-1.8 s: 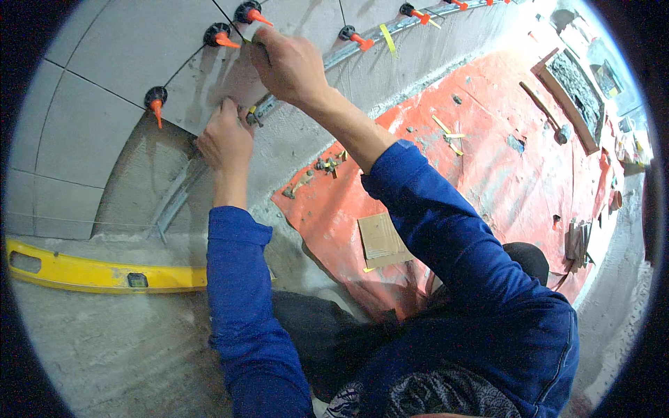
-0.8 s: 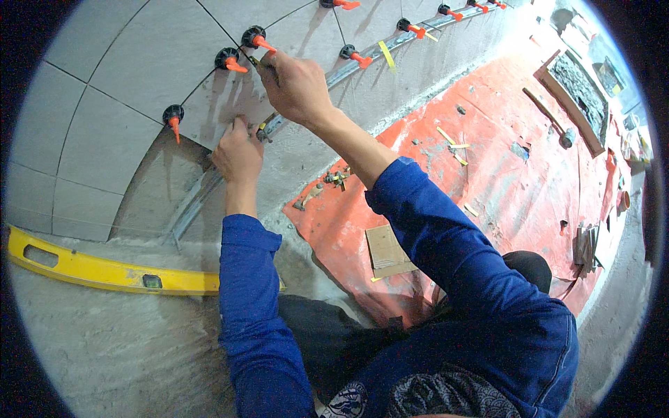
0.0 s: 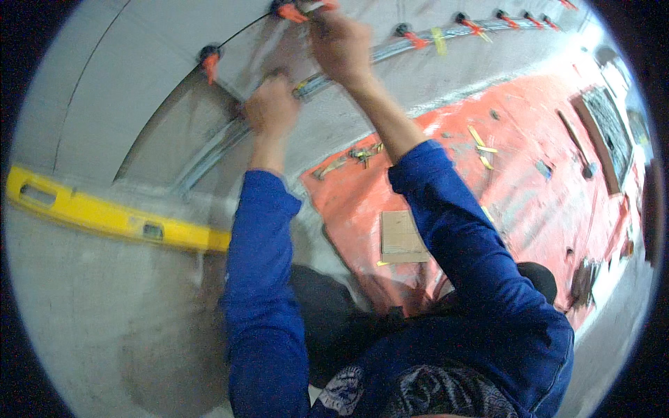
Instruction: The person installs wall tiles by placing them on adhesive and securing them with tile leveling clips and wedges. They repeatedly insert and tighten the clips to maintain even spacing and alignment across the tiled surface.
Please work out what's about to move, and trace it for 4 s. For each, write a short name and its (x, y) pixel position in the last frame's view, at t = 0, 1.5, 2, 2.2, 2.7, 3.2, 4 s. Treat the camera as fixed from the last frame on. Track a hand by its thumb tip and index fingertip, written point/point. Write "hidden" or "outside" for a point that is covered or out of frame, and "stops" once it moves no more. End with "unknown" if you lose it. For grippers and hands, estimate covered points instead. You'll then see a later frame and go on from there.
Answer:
small yellow plastic spacer strip: hidden (334, 84) (299, 27) (327, 112) (372, 194) stops
left hand: (291, 90)/(283, 84) (288, 85)/(277, 79) (289, 85)/(277, 80) (287, 86)/(277, 80) (287, 84)/(275, 75) (285, 90)/(274, 86) (288, 80)/(274, 71)
right hand: (309, 27)/(313, 25) (339, 87)/(342, 89) (314, 34)/(313, 45) (343, 101)/(346, 102) (345, 87)/(348, 75) (276, 78)/(299, 30) (378, 173)/(380, 173)

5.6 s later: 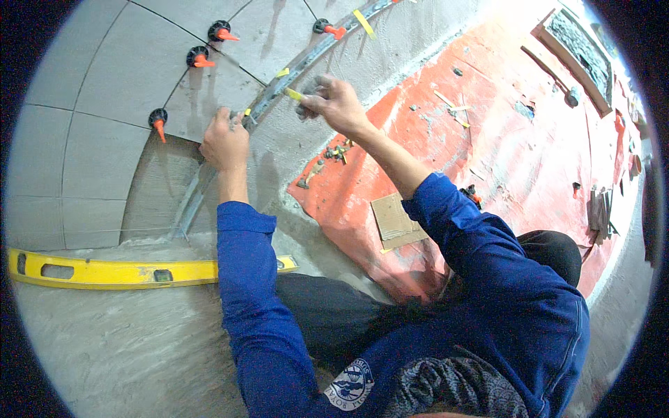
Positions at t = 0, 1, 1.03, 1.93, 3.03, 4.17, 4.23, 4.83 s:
small yellow plastic spacer strip: (295, 95) hidden hidden (226, 55) hidden (226, 54) (225, 55) (308, 109)
right hand: (303, 100)/(304, 99) (257, 77)/(260, 75) (263, 81)/(267, 79) (234, 64)/(235, 61) (237, 67)/(236, 62) (241, 62)/(233, 53) (240, 61)/(232, 54) (336, 158)/(335, 155)

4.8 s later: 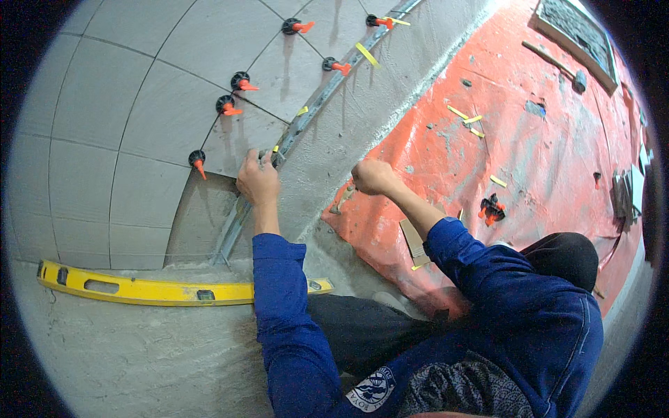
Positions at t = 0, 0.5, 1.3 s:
small yellow plastic spacer strip: (329, 139) (374, 166) (374, 166)
left hand: (267, 153)/(257, 153) (231, 187)/(222, 194) (257, 194)/(233, 187)
right hand: (362, 183)/(361, 181) (334, 179)/(340, 177) (327, 200)/(323, 192)

